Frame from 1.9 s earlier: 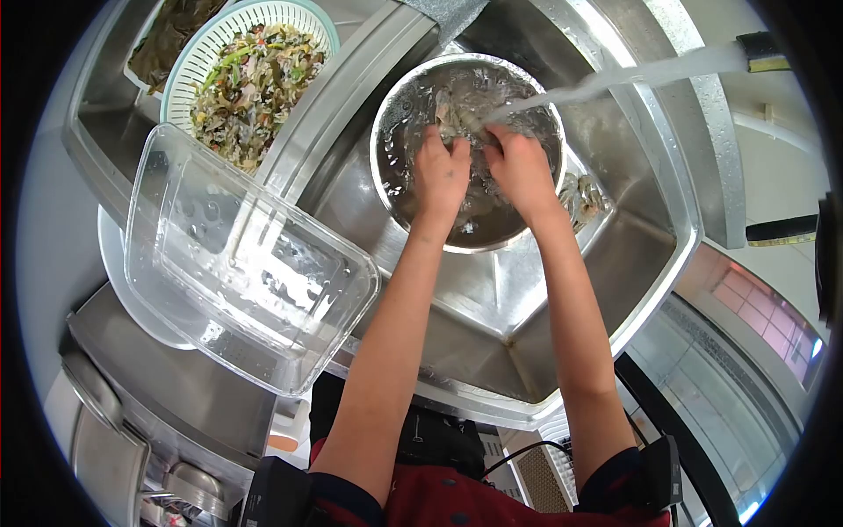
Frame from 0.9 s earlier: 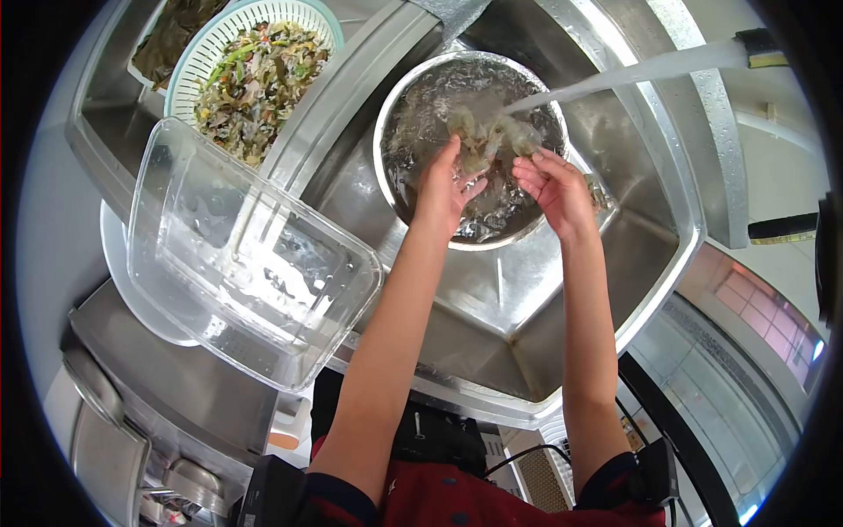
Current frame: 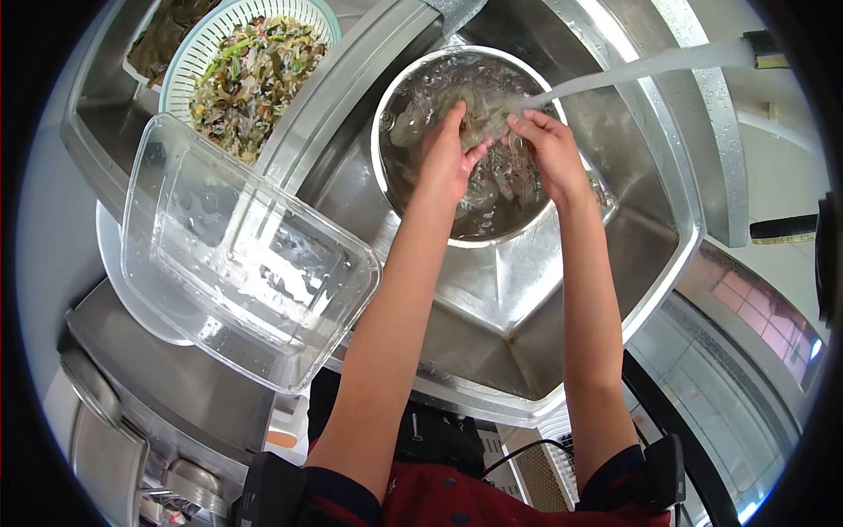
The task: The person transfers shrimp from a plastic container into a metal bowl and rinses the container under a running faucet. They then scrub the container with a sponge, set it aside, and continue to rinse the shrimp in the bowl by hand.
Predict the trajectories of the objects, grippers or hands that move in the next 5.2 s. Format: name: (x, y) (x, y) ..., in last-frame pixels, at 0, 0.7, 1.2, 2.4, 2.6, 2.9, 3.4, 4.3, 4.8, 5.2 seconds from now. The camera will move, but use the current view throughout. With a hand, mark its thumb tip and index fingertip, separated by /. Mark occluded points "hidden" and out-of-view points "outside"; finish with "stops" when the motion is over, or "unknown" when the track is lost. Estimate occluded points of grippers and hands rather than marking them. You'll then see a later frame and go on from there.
bunch of raw grey shrimp: (486, 124) (483, 122) (479, 125) (454, 121) (468, 118) (485, 131) (513, 104) (470, 144) (470, 144) (471, 155)
left hand: (463, 104)/(467, 108) (460, 96)/(468, 110) (459, 99)/(462, 108) (427, 109)/(446, 104) (436, 113)/(456, 107) (462, 111)/(464, 110) (497, 105)/(488, 78) (430, 187)/(427, 158) (460, 210)/(450, 156) (420, 129)/(413, 131)
right hand: (512, 120)/(503, 119) (519, 121)/(504, 120) (521, 119)/(503, 119) (474, 145)/(480, 131) (501, 133)/(496, 124) (508, 139)/(510, 125) (556, 99)/(551, 93) (538, 142)/(536, 129) (498, 143)/(526, 128) (493, 143)/(498, 156)

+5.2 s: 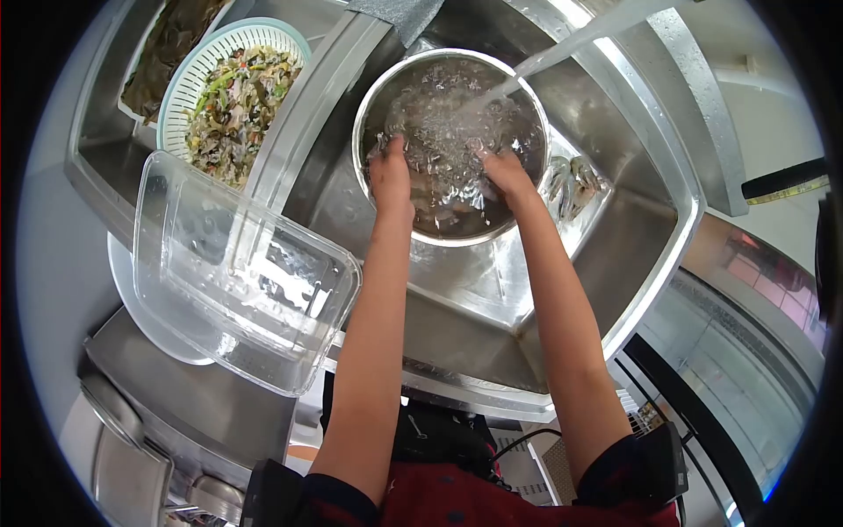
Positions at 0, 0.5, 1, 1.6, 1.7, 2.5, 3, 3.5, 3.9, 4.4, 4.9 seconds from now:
bunch of raw grey shrimp: (450, 155) (453, 159) (439, 154) (423, 169) (437, 162) (468, 117) (468, 102) (469, 100) (470, 89) (497, 94) (529, 71)
left hand: (399, 137)/(395, 140) (404, 127)/(413, 129) (400, 147)/(401, 141) (401, 148)/(412, 145) (416, 135)/(424, 130) (467, 106)/(469, 102) (463, 91)/(465, 90) (455, 88)/(458, 92) (446, 80)/(454, 83) (462, 221)/(451, 182) (515, 107)/(506, 95)
right hand: (473, 142)/(483, 154) (497, 140)/(487, 146) (477, 148)/(495, 127) (512, 161)/(520, 158) (524, 152)/(533, 147) (481, 113)/(477, 107) (488, 97)/(488, 91) (491, 96)/(494, 87) (484, 101)/(483, 91) (517, 89)/(519, 80) (559, 73)/(553, 55)

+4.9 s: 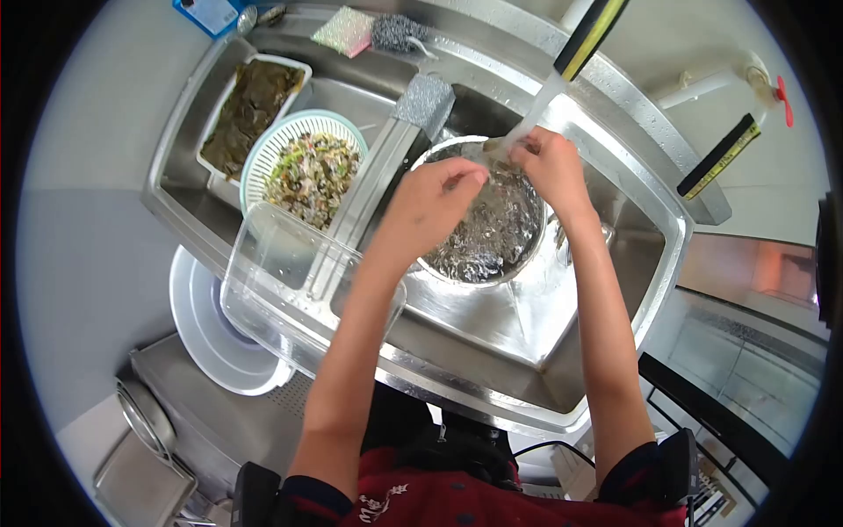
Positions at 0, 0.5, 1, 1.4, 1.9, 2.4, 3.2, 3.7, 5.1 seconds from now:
bunch of raw grey shrimp: (499, 154) (547, 191) (492, 171) (486, 216) (484, 214) (476, 227) (494, 220) (493, 183) (480, 205)
left hand: (479, 180)/(480, 173) (507, 172)/(493, 165) (497, 148)/(499, 152) (475, 177)/(468, 170) (473, 221)/(456, 200) (450, 223)/(458, 221) (480, 200)/(490, 211) (457, 182)/(464, 181) (440, 189)/(432, 180)
right hand: (519, 151)/(516, 139) (565, 194)/(568, 187) (514, 165)/(511, 152) (539, 212)/(536, 206) (468, 235)/(497, 236) (490, 224)/(486, 228) (501, 237)/(503, 228) (505, 189)/(501, 190) (509, 201)/(517, 203)

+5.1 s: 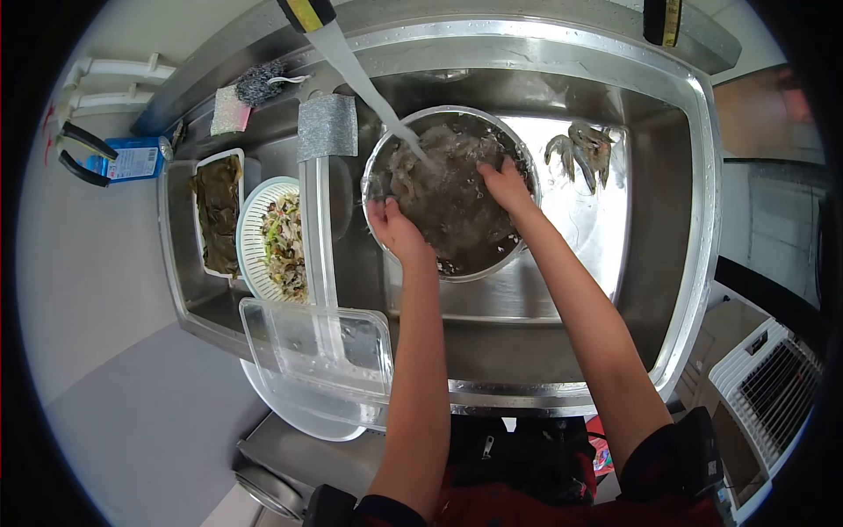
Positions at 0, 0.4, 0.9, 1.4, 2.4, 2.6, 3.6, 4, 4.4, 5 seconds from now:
bunch of raw grey shrimp: (444, 188) (444, 196) (438, 185) (448, 195) (451, 213) (449, 218) (446, 186) (450, 191) (432, 176) (424, 159)
left hand: (389, 198)/(383, 191) (397, 207)/(409, 206) (394, 202)/(394, 201) (411, 144)/(396, 133) (434, 174)/(415, 175) (423, 165)/(422, 173) (419, 173)/(416, 161) (431, 194)/(418, 192) (420, 171)/(406, 177) (402, 155)/(409, 153)
right hand: (479, 162)/(495, 156) (462, 184)/(468, 197) (468, 154)/(462, 154) (457, 172)/(446, 169) (441, 177)/(446, 165) (446, 190)/(448, 186) (453, 168)/(455, 148) (475, 187)/(481, 177) (451, 197)/(456, 185) (437, 156)/(438, 160)

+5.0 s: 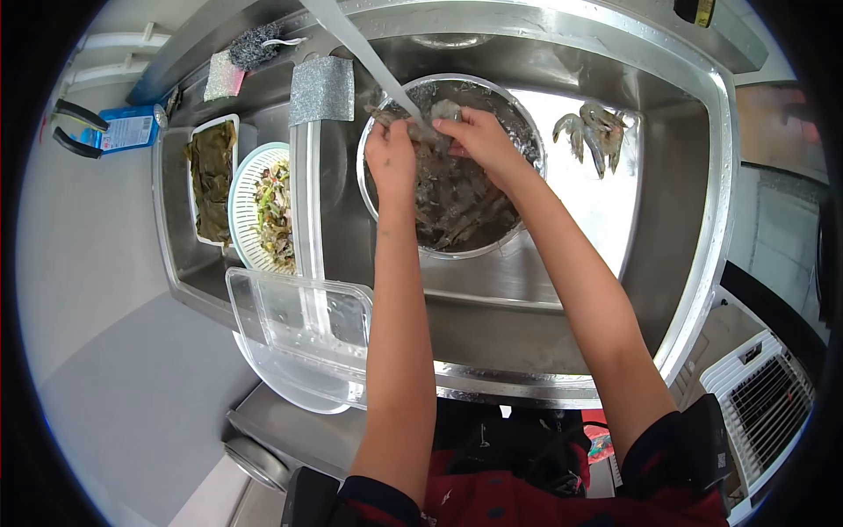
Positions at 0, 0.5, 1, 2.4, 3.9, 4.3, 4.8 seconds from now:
bunch of raw grey shrimp: (423, 126) (424, 133) (429, 138) (453, 176) stops
left hand: (400, 121)/(408, 120) (396, 130)/(382, 115) (356, 140)/(363, 131) (460, 328)/(452, 306) (471, 335)/(463, 344) (336, 111)/(367, 95) (360, 35)/(407, 39)
right hand: (438, 123)/(438, 128) (458, 137)/(457, 124) (481, 144)/(486, 128) (461, 75)/(439, 92) (528, 249)/(515, 251) (407, 32)/(378, 46) (417, 15)/(379, 25)

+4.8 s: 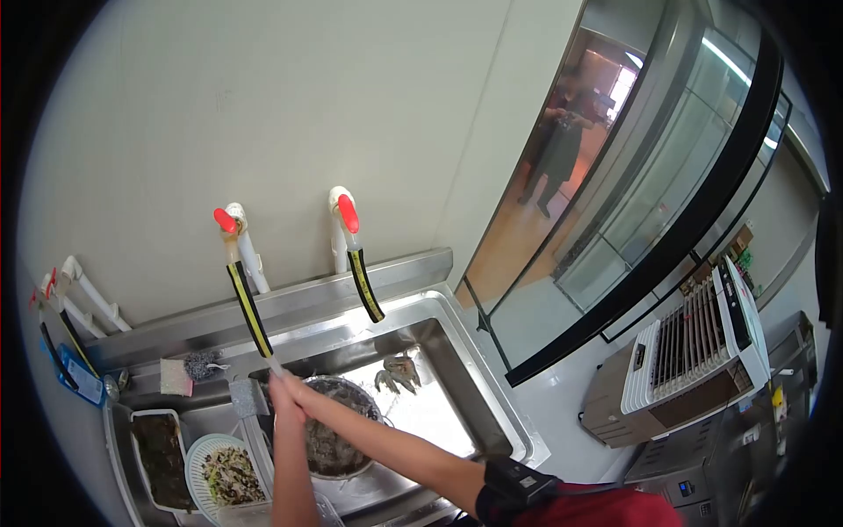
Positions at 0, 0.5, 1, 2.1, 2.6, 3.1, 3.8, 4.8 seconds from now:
left hand: (269, 366)/(285, 364) (273, 376)/(292, 369) (259, 413)/(261, 429) outside outside outside outside outside
right hand: (292, 357)/(277, 362) (277, 363)/(270, 365) (397, 417)/(399, 421) (372, 455)/(372, 456) (370, 448)/(370, 449) (359, 466)/(353, 463) (396, 428)/(399, 427) (306, 429)/(302, 419)

